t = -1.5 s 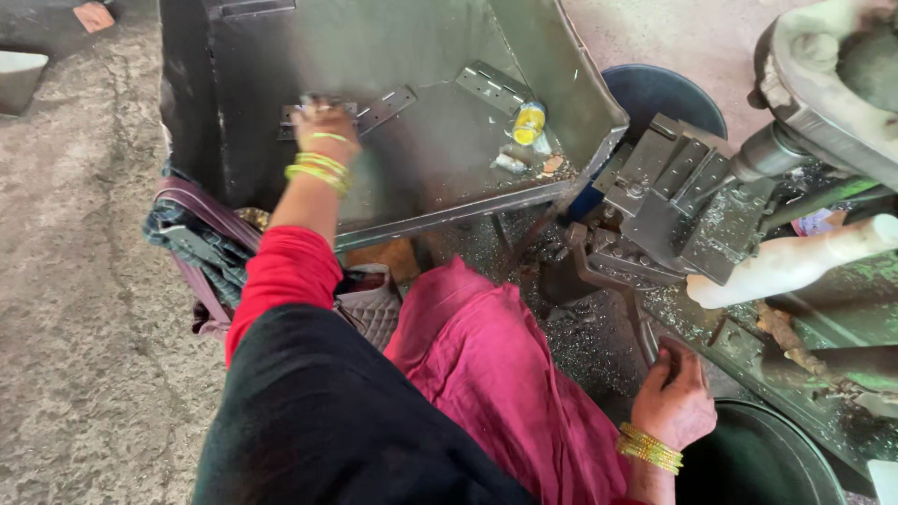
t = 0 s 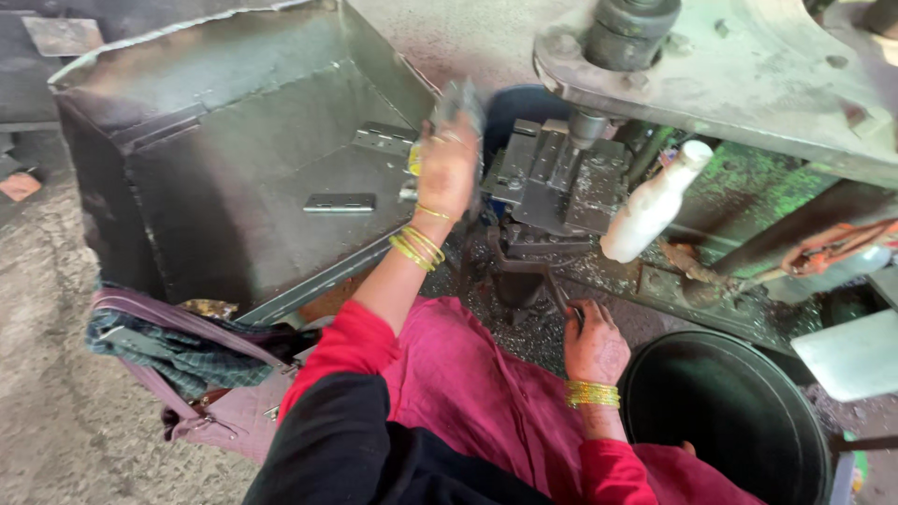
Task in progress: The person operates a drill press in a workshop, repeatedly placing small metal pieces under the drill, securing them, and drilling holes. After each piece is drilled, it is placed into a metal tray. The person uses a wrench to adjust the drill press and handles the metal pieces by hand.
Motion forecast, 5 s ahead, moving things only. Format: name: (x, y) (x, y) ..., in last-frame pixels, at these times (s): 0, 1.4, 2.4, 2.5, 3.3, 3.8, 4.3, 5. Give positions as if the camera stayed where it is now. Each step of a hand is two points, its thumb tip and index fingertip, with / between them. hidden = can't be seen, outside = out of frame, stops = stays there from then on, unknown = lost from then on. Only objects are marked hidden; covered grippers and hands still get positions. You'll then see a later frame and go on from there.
steel butt hinge: (457, 107) (538, 172) (546, 161) (546, 162) (550, 154) (553, 205) (558, 174) (541, 175)
bent metal drill press lever: (547, 272) (539, 295) (540, 293) (538, 293) (537, 295) (556, 282) (556, 281) (538, 296)
left hand: (459, 146)/(461, 118) (538, 223)/(531, 213) (544, 191)/(544, 176) (538, 202)/(539, 189) (542, 181)/(544, 167) (536, 255)/(535, 224) (568, 207)/(562, 207) (540, 219)/(527, 212)
right hand: (572, 313)/(576, 306) (550, 353)/(563, 341) (548, 341)/(563, 334) (544, 342)/(561, 334) (541, 350)/(553, 347) (555, 316)/(572, 302) (558, 320)/(573, 307) (539, 345)/(553, 343)

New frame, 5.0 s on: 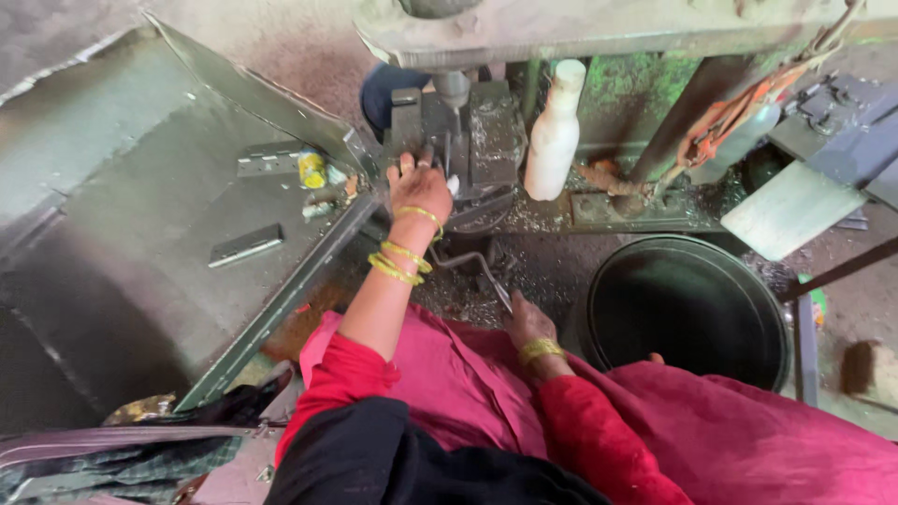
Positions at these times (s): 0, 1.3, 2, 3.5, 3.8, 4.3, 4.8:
steel butt hinge: (436, 140) (433, 122) hidden hidden hidden hidden hidden
steel butt hinge: (246, 245) (246, 245) (248, 239) (495, 255) (473, 202) (444, 162) (438, 144)
bent metal drill press lever: (480, 258) (475, 245) (470, 237) hidden (479, 242) (479, 240) (479, 253)
left hand: (451, 185)/(438, 181) (441, 151)/(433, 145) (262, 236)/(259, 216) (478, 255)/(477, 236) (454, 186)/(451, 164) (456, 211)/(447, 201) (448, 195)/(441, 184)
right hand: (497, 305)/(510, 298) (502, 310)/(514, 299) (506, 258)/(516, 247) (518, 272)/(518, 231) (502, 276)/(514, 240) (493, 291)/(505, 257) (502, 306)/(515, 291)

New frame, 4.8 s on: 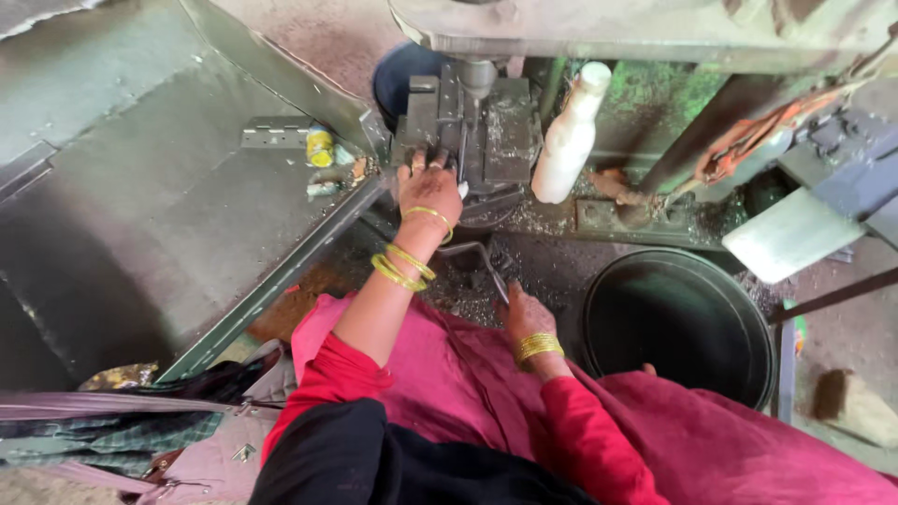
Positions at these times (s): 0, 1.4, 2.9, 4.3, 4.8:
left hand: (457, 186)/(451, 175) (449, 179)/(447, 171) (450, 155)/(451, 134) (458, 171)/(447, 157) (457, 167)/(444, 158)

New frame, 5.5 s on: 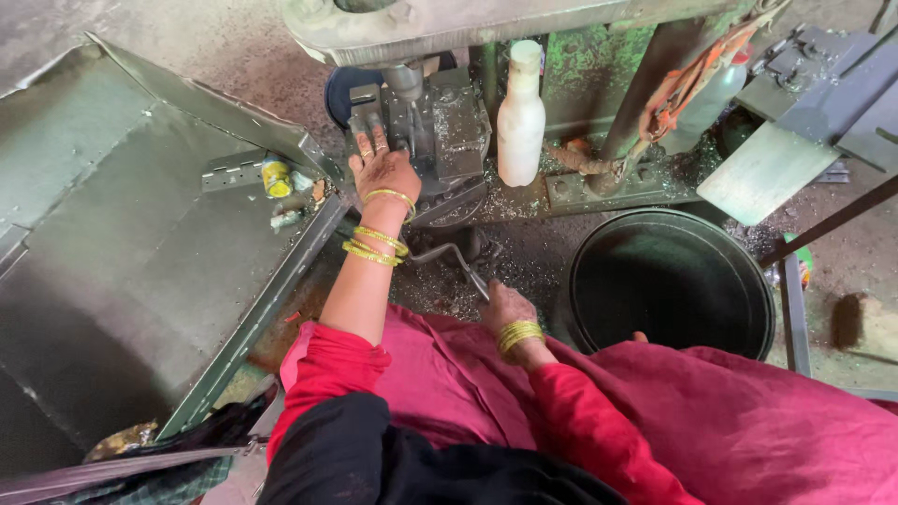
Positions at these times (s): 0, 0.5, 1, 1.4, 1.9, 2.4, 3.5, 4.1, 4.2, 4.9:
steel butt hinge: (234, 173) (234, 173) (234, 173) (227, 157) (236, 285) (232, 295) (224, 289) (407, 151) (406, 146) (396, 146)
bent metal drill press lever: (453, 248) (458, 250) (425, 209) (420, 196) (431, 214) (432, 225) (441, 232) (447, 233) stops
left hand: (402, 168)/(401, 153) (398, 154)/(396, 139) (245, 210)/(227, 194) (249, 161)/(254, 143) (227, 282)/(222, 260) (224, 290)/(202, 267) (205, 295)/(193, 290) (416, 204)/(432, 184) (429, 208)/(422, 172) (408, 180)/(400, 174)
right hand: (480, 298)/(491, 285) (482, 301)/(495, 295) (473, 227)/(467, 216) (476, 215)/(469, 202) (475, 235)/(478, 231) (480, 250)/(484, 248) (480, 257)/(480, 254) (481, 266)/(480, 255) (486, 267)/(487, 255) (483, 296)/(497, 278)

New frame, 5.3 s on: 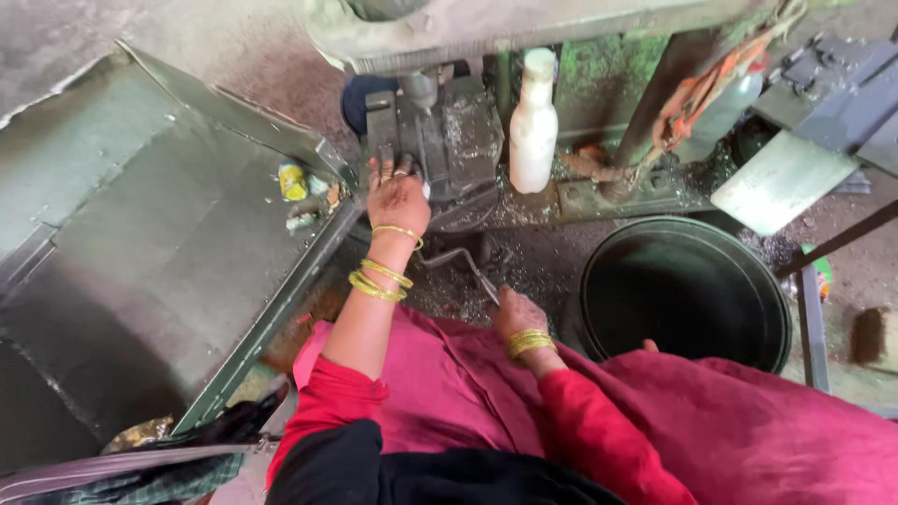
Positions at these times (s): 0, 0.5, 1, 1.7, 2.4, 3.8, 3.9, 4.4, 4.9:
steel butt hinge: (410, 147) (414, 142) (411, 132) (414, 124) (410, 118) (422, 144) (429, 158) (424, 131) (417, 141)
left hand: (419, 185)/(418, 176) (420, 174)/(417, 160) (412, 168)/(413, 147) (413, 145)/(417, 127) (411, 154)/(411, 136) (431, 189)/(416, 158) (438, 220)/(420, 189) (443, 156)/(438, 156) (433, 190)/(420, 165)
right hand: (489, 301)/(502, 290) (496, 299)/(504, 296) (489, 297)/(503, 293) (491, 303)/(503, 296) (490, 300)/(505, 295) (485, 281)/(498, 268) (482, 278)/(495, 264) (486, 279)/(495, 267) (478, 288)/(494, 264)

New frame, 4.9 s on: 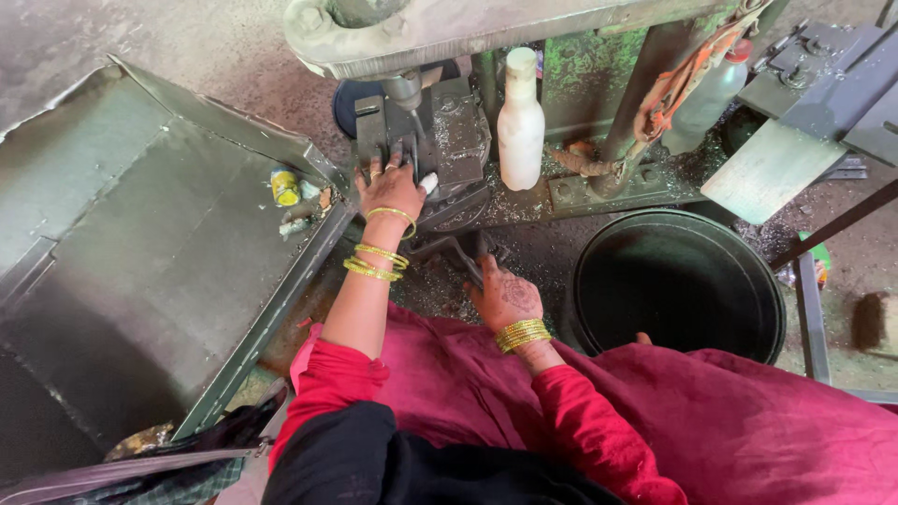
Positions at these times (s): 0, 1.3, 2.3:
left hand: (422, 191)/(409, 167) (408, 190)/(406, 179) (402, 173)/(402, 159)
right hand: (470, 287)/(485, 263) (478, 299)/(495, 291) (482, 306)/(496, 291)

